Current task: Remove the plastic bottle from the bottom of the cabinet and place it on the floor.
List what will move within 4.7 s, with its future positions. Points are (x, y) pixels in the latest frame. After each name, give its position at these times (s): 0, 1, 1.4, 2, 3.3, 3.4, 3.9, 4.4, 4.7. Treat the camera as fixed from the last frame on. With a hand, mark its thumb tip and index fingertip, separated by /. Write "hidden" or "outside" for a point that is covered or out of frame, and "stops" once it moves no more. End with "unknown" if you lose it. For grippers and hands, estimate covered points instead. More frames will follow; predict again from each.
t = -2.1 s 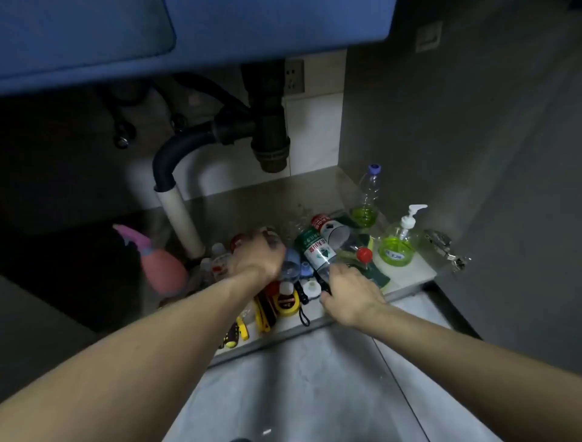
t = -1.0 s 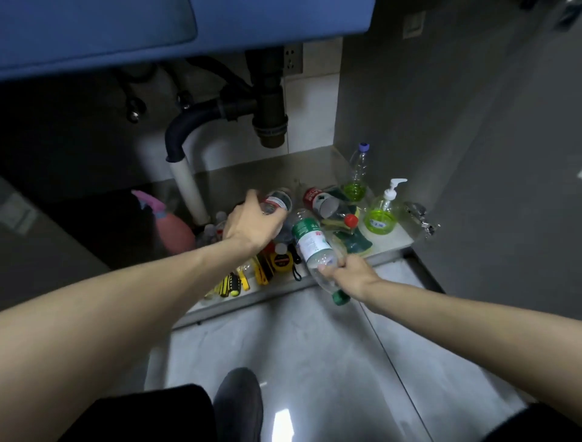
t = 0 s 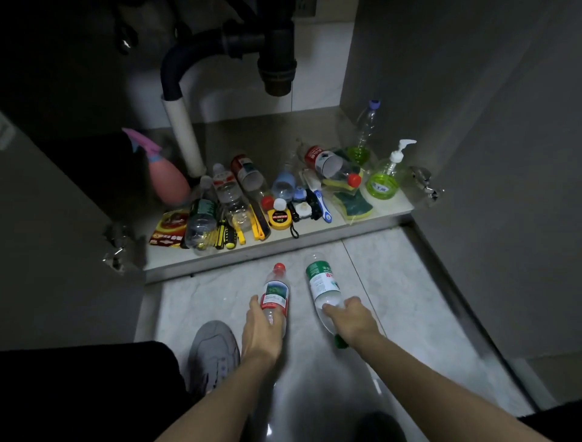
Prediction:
green-capped bottle with green and white label: (325, 292) (300, 303) stops
white-capped bottle with red and white label: (229, 193) (229, 193) (229, 193) (227, 178) (271, 288) (255, 289) (242, 296) (246, 300) (244, 311)
clear bottle with blue label: (285, 184) (285, 184) (285, 184) (284, 171) (336, 273) (342, 289) (322, 298) (320, 303) (323, 306)
left hand: (278, 310)/(255, 294) (273, 277)/(264, 265) (244, 189)/(240, 194) (247, 190)/(221, 171) (283, 306)/(259, 271) (267, 306)/(243, 277) (254, 313)/(229, 290) (255, 305)/(241, 296) (244, 246)/(241, 243)
right hand: (326, 303)/(343, 308) (314, 285)/(323, 278) (291, 202)/(299, 198) (270, 178)/(297, 172) (331, 292)/(350, 273) (338, 308)/(355, 295) (315, 305)/(332, 300) (318, 302)/(329, 299) (296, 264)/(302, 258)

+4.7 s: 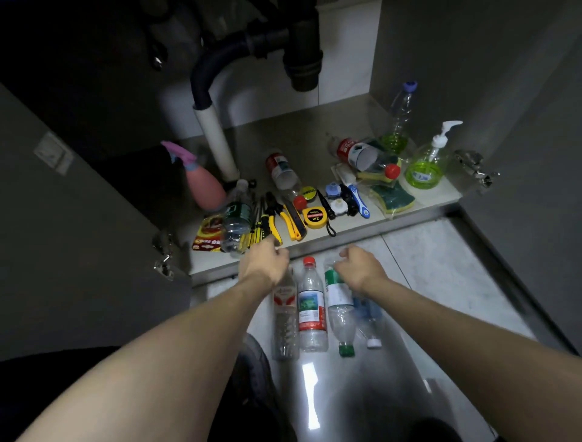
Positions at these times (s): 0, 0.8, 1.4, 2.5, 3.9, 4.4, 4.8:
white-capped bottle with dark green label: (237, 217) (238, 210) (263, 220) (351, 394) (337, 371) stops
red-capped bottle with red and white label: (284, 176) (279, 169) (305, 163) (428, 327) (392, 305) stops
red-capped bottle with red and white label: (362, 156) (362, 156) (362, 156) (362, 156) (362, 155) (335, 136) (293, 184)
left hand: (282, 248)/(278, 244) (244, 220)/(224, 213) (268, 234)/(253, 212) (341, 423)/(350, 367) (300, 211)/(300, 206) (238, 192)/(227, 192) (212, 169)/(183, 170)
right hand: (335, 263)/(341, 256) (276, 194)/(296, 171) (321, 191)/(329, 174) (438, 364)/(459, 352) (389, 175)/(396, 159) (358, 148)/(362, 146) (337, 149)/(334, 158)

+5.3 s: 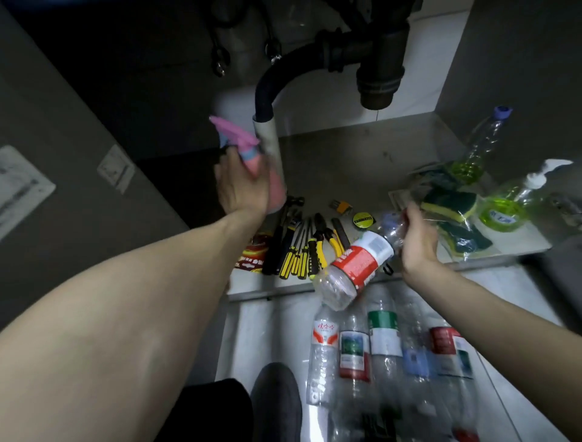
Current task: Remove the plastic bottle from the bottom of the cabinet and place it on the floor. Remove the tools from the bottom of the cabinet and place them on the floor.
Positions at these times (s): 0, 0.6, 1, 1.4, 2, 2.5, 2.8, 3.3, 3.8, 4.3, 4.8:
red-capped bottle with red and white label: (364, 260) outside outside outside outside outside stops
pink spray bottle: (257, 171) (320, 321) (291, 347) (284, 356) (290, 357) (282, 350) stops
red and yellow packet: (255, 252) (255, 252) (255, 252) (255, 252) (255, 252) (255, 252) (255, 252) (255, 252) (255, 248) (240, 233) (265, 225)
claw hammer: (281, 231) (281, 231) (281, 231) (281, 231) (281, 231) (281, 231) (281, 231) (281, 231) (281, 231) (284, 217) (336, 174)
left hand: (263, 154)/(242, 152) (327, 316)/(313, 303) (284, 336)/(283, 331) (276, 340)/(276, 338) (297, 343)/(266, 329) (281, 328)/(250, 314) (272, 280)/(262, 270) (255, 254)/(244, 250) (253, 256)/(240, 249) (246, 241)/(225, 232) (271, 236)/(258, 237)
right hand: (410, 204)/(394, 217) (443, 378)/(455, 399) outside outside outside (389, 429)/(396, 426) (379, 316)/(389, 319) (330, 248)/(331, 256) (276, 233)/(283, 236) (272, 218)/(282, 230) (333, 223)/(350, 224)

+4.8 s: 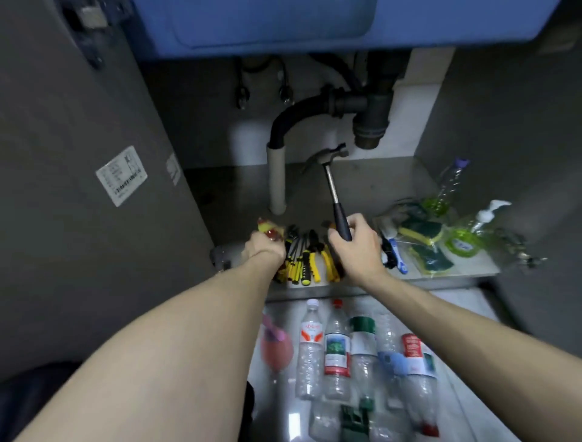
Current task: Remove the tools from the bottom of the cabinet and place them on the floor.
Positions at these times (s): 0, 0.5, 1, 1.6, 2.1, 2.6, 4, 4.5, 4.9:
red and yellow packet: (271, 231) (359, 328) outside outside outside stops
claw hammer: (334, 194) (475, 346) outside outside outside stops
adjustable wrench: (290, 241) (290, 241) (290, 241) (290, 241) (290, 241) (290, 241) (289, 240) (324, 238) (425, 315)
yellow-handled pliers: (319, 258) (319, 258) (319, 258) (319, 258) (319, 258) (319, 258) (339, 244) (427, 272) (495, 369)
left hand: (277, 240)/(264, 241) (370, 329)/(353, 321) outside outside (387, 441)/outside (307, 268)/(306, 270) (283, 253)/(281, 249) (325, 250)/(319, 258) (427, 333)/(415, 334)
right hand: (329, 231)/(343, 233) (483, 361)/(481, 379) outside outside (454, 430)/(442, 425) (366, 282)/(368, 288) (346, 238)/(346, 245) (431, 277)/(431, 286) (499, 377)/(503, 390)

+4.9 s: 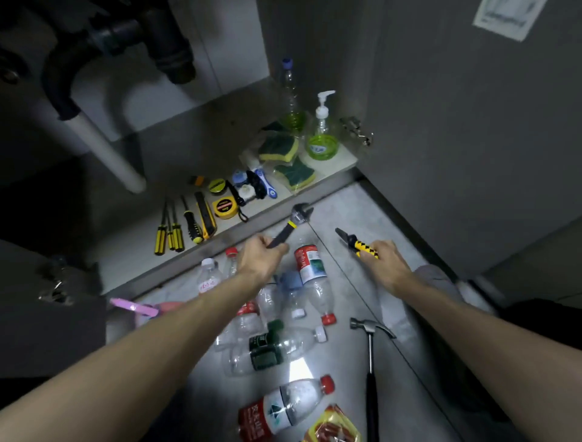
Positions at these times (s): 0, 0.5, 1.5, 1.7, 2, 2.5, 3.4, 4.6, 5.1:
adjustable wrench: (287, 229) (341, 330) (345, 367) stops
yellow-handled pliers: (358, 247) (378, 279) (365, 289) (361, 288) (355, 285) stops
yellow-handled flathead screwdriver: (161, 234) (161, 234) (161, 234) (161, 234) (161, 234) (161, 234) (109, 224) (285, 368) (267, 390)
yellow-handled screwdriver: (177, 231) (177, 231) (177, 231) (177, 231) (177, 231) (177, 231) (166, 217) (344, 291) (338, 298)
left hand: (287, 244)/(276, 250) (346, 345)/(332, 348) (341, 382)/(348, 380) (318, 358)/(325, 361) (244, 295)/(254, 296) (155, 239)/(158, 237) (107, 244)/(106, 241) (271, 402)/(267, 380) (243, 333)/(241, 324)
right hand: (363, 252)/(370, 260) (379, 298)/(384, 297) (378, 304)/(374, 295) (381, 292)/(367, 283) (319, 232)/(310, 229) (189, 224)/(189, 219) (164, 220)/(177, 225) (350, 294)/(348, 285) (297, 243)/(288, 240)

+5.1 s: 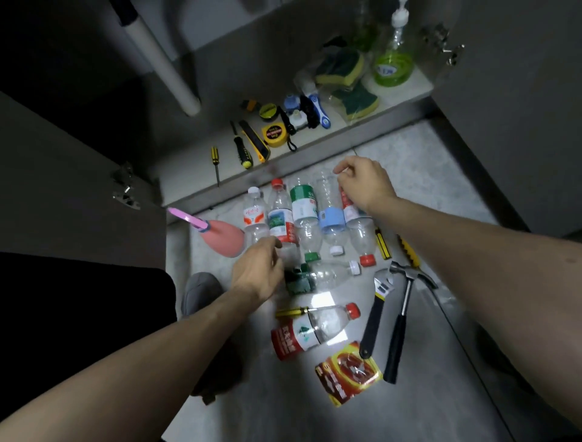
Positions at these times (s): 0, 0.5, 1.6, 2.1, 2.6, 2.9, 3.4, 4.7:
small yellow-handled screwdriver: (216, 161) (215, 155) (232, 163) (253, 301) (245, 301) (243, 304) stops
screwdriver with black and yellow dotted grip: (242, 149) (242, 149) (281, 149) (327, 346) (282, 398) (233, 424) (233, 424) hidden
yellow and black utility knife: (255, 141) (255, 141) (255, 141) (255, 141) (255, 141) (255, 141) (255, 141) (232, 122)
yellow tape measure: (275, 133) (275, 133) (275, 133) (275, 133) (275, 133) (275, 133) (275, 133) (296, 130)
left hand: (280, 256)/(280, 248) (216, 161)/(213, 162) (216, 177)/(226, 179) (249, 316)/(245, 316) (239, 317)/(241, 317) (237, 296)/(237, 299) (244, 182)/(242, 192) (236, 140)/(231, 140)
right hand: (345, 175)/(335, 173) (250, 145)/(250, 146) (301, 144)/(298, 146) (360, 288)/(364, 311) (326, 391)/(317, 373) (315, 355)/(306, 356) (296, 183)/(296, 188) (281, 130)/(298, 120)

